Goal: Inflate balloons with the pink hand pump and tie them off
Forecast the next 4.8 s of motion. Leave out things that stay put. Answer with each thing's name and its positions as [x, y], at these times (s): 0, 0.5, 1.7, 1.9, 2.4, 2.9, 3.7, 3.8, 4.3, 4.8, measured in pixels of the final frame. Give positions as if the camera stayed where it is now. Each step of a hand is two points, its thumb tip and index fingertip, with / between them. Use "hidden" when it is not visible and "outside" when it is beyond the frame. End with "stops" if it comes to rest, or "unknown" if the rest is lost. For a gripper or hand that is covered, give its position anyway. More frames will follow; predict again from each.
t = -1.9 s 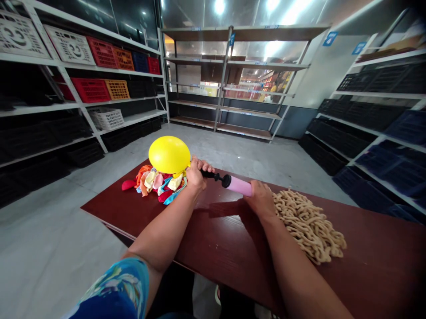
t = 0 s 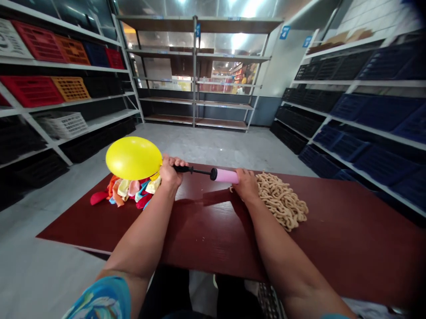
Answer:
pink hand pump: [221, 175] [213, 176] [221, 176] [224, 177] [213, 177] [221, 178] [224, 177] [220, 178] [216, 177] [214, 178]
plain yellow balloon: [134, 159] [153, 157] [127, 158] [134, 154] [152, 155] [139, 155] [132, 153] [139, 154] [134, 153] [141, 154]
left hand: [166, 152]/[172, 165] [180, 156]/[185, 170] [164, 151]/[170, 164] [163, 153]/[169, 166] [179, 155]/[183, 169] [169, 154]/[174, 167] [166, 154]/[171, 167] [171, 154]/[175, 168] [171, 153]/[175, 167] [175, 155]/[180, 169]

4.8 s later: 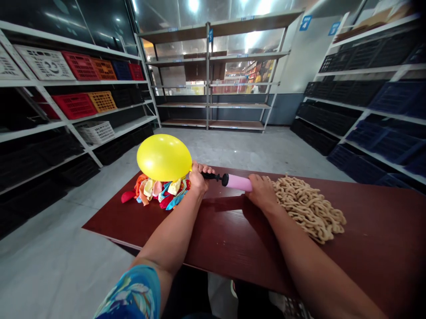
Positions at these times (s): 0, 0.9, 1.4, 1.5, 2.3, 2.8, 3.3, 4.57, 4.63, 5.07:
pink hand pump: [233, 182] [235, 181] [236, 181] [236, 181] [235, 185] [235, 187] [233, 192] [246, 191] stops
plain yellow balloon: [164, 158] [163, 158] [153, 159] [154, 160] [169, 159] [150, 157] [198, 140] [263, 163] [267, 153] [282, 150]
left hand: [194, 159]/[200, 172] [195, 159]/[199, 172] [189, 157]/[193, 170] [188, 157]/[193, 170] [202, 164]/[206, 176] [188, 160]/[192, 170] [215, 171]/[213, 177] [243, 192]/[244, 192] [246, 190]/[244, 194] [249, 185]/[247, 195]
right hand: [250, 187]/[250, 181] [251, 188]/[251, 181] [252, 190]/[251, 180] [252, 189]/[252, 180] [233, 191]/[228, 174] [237, 192]/[229, 178] [229, 199]/[226, 182] unknown

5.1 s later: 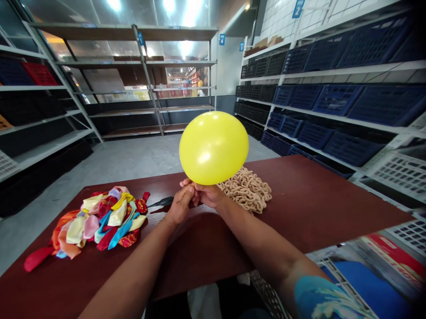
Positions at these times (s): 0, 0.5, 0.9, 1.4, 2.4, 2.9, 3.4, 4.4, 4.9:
plain yellow balloon: [214, 148] [190, 148] [158, 159] [172, 150] [173, 156] [187, 164] [198, 161] [205, 147] [177, 146]
short piece of beige rope: hidden hidden hidden hidden [186, 173] [191, 170] hidden [179, 192] [173, 185]
left hand: [194, 188]/[196, 197] [183, 184]/[184, 188] [174, 181]/[174, 185] [173, 181]/[174, 185] [182, 183]/[187, 184] [188, 184]/[193, 189] [180, 183]/[181, 187] [175, 186]/[173, 190] [168, 181]/[167, 183]
right hand: [195, 186]/[186, 185] [192, 187]/[192, 184] [246, 178]/[242, 178] [239, 166]/[237, 166] [187, 159]/[190, 158] [195, 156]/[194, 154] [174, 181]/[156, 181] [171, 185]/[173, 186] [175, 182]/[179, 184]

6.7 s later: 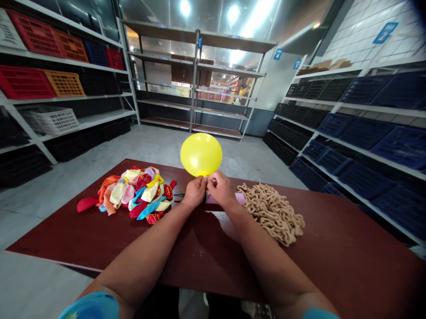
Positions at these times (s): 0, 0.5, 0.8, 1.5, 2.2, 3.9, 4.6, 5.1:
yellow balloon with orange print: [156, 180] [156, 180] [156, 180] [156, 180] [156, 180] [173, 172] [199, 172] [188, 171]
left hand: [206, 179]/[207, 185] [203, 179]/[206, 183] [203, 180]/[204, 185] [213, 183]/[210, 192] [207, 183]/[211, 182] [215, 193]/[216, 187] unknown
right hand: [211, 180]/[210, 182] [206, 179]/[206, 178] [206, 179]/[206, 179] [218, 172]/[218, 174] [218, 172]/[220, 172] [175, 156]/[179, 157] [202, 179]/[200, 179] [214, 206]/[214, 181]

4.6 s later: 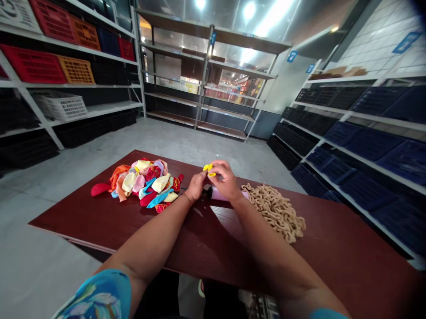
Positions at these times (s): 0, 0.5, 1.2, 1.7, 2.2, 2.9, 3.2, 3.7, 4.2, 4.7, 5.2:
pink hand pump: [218, 193] [218, 193] [226, 183] [224, 183] [221, 184] [217, 185] [217, 184] [225, 184] [222, 183] [221, 184] [226, 183]
yellow balloon with orange print: [209, 168] [197, 167] [178, 166] [183, 166] [182, 172] [179, 172] [177, 168] [167, 166] [161, 162] [160, 165] [148, 163]
right hand: [212, 175]/[210, 174] [219, 202]/[221, 179] [233, 192]/[234, 181] [231, 193]/[233, 182] [228, 194]/[231, 180] [222, 196]/[225, 180] [228, 194]/[229, 186] [236, 192]/[236, 186] [233, 191]/[234, 185] [232, 192]/[233, 186] [236, 192]/[237, 186]

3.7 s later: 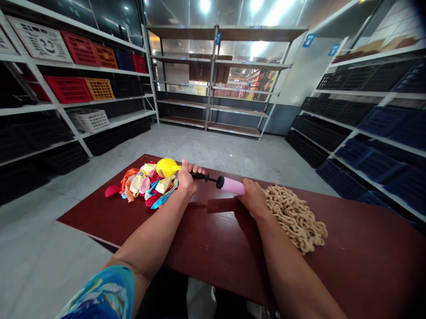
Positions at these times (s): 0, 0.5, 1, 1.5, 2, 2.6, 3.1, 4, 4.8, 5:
pink hand pump: [228, 184] [225, 183] [224, 184] [229, 183] [219, 184] [228, 184] [225, 183] [227, 183] [226, 183] [234, 183]
yellow balloon with orange print: [167, 167] [161, 165] [161, 167] [149, 165] [166, 166] [152, 168] [152, 166] [151, 165] [153, 165] [145, 166]
left hand: [184, 158]/[189, 171] [184, 156]/[191, 171] [184, 157]/[189, 171] [174, 154]/[180, 166] [187, 157]/[192, 172] [179, 156]/[184, 168] [179, 155]/[185, 169] [182, 156]/[187, 170] [184, 157]/[189, 171] [177, 154]/[183, 169]

